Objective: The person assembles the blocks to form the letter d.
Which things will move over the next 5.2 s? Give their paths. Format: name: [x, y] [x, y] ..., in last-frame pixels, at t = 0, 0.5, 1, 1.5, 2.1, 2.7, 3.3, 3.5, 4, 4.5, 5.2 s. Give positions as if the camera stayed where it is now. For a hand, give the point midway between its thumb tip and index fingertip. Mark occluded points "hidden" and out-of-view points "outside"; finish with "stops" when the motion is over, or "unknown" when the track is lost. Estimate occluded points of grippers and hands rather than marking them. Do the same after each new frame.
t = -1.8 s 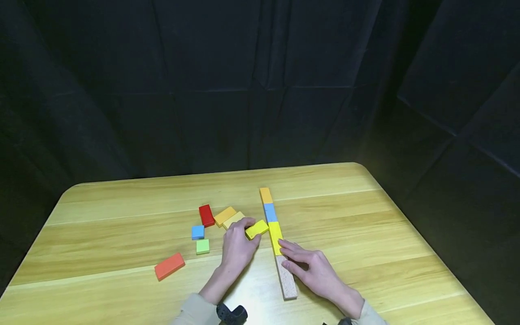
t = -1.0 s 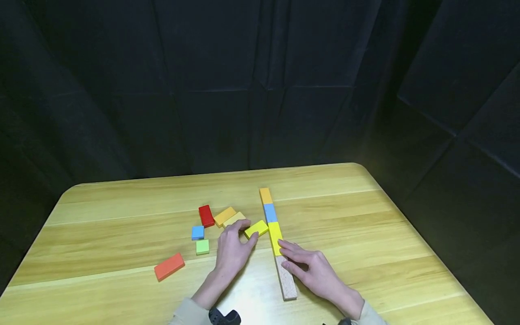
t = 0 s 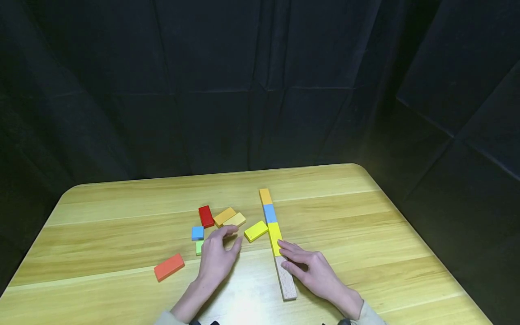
orange-red rectangular block: [169, 267] [169, 267] [169, 267] [169, 267] [169, 267] [170, 267] [188, 269] [197, 269] [217, 265] [230, 256] [235, 248]
left hand: [250, 230] [224, 238] [199, 250] [185, 256] [186, 259] [186, 259] [205, 262] [213, 261] [233, 257] [244, 248] [248, 241]

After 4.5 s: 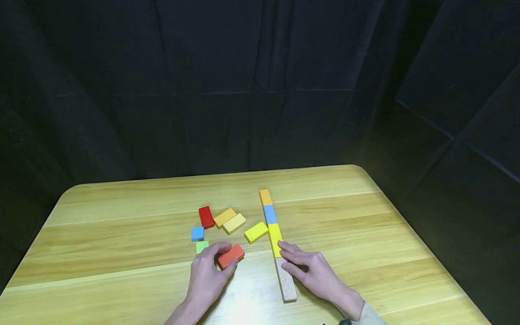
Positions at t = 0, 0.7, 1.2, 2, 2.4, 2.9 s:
orange-red rectangular block: [231, 256] [235, 248] [235, 245] [235, 241] stops
left hand: [245, 249] [248, 242] [249, 239] [249, 235] [245, 230] [240, 229]

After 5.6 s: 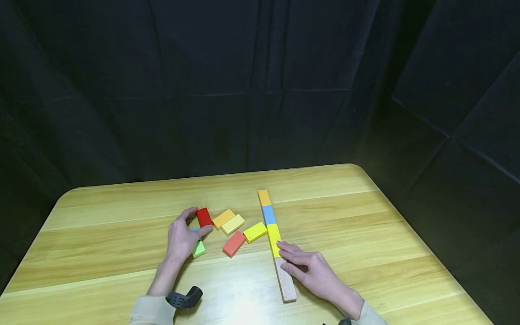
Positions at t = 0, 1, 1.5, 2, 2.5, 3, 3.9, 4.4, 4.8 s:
dark red rectangular block: [205, 218] [202, 219] [202, 222] [205, 228] [212, 243] [222, 262] [226, 270] stops
left hand: [216, 214] [214, 217] [215, 220] [218, 226] [225, 240] [235, 257] [238, 264] stops

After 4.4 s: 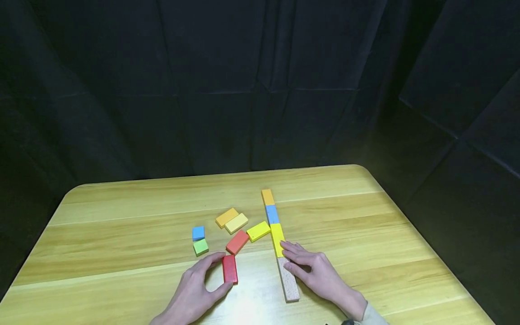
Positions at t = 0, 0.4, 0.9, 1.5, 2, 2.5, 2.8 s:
left hand: [241, 262] [240, 259] [238, 246] [240, 226] [241, 223] [244, 218] [247, 216]

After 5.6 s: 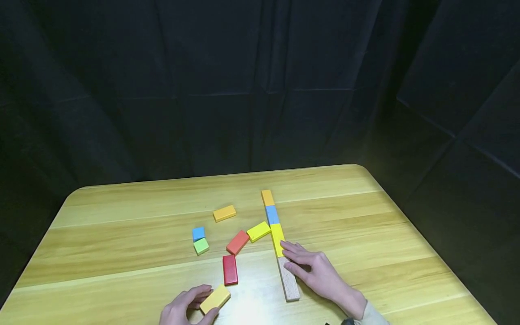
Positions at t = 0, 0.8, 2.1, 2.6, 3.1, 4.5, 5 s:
pale yellow rectangular block: [215, 301] [223, 307] [232, 303] stops
left hand: [230, 292] [237, 298] [241, 296] [241, 295] [241, 295] [231, 277] [225, 246]

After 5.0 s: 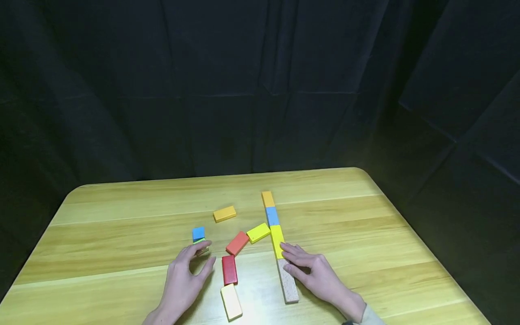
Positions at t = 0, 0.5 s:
left hand: [225, 247] [225, 227]

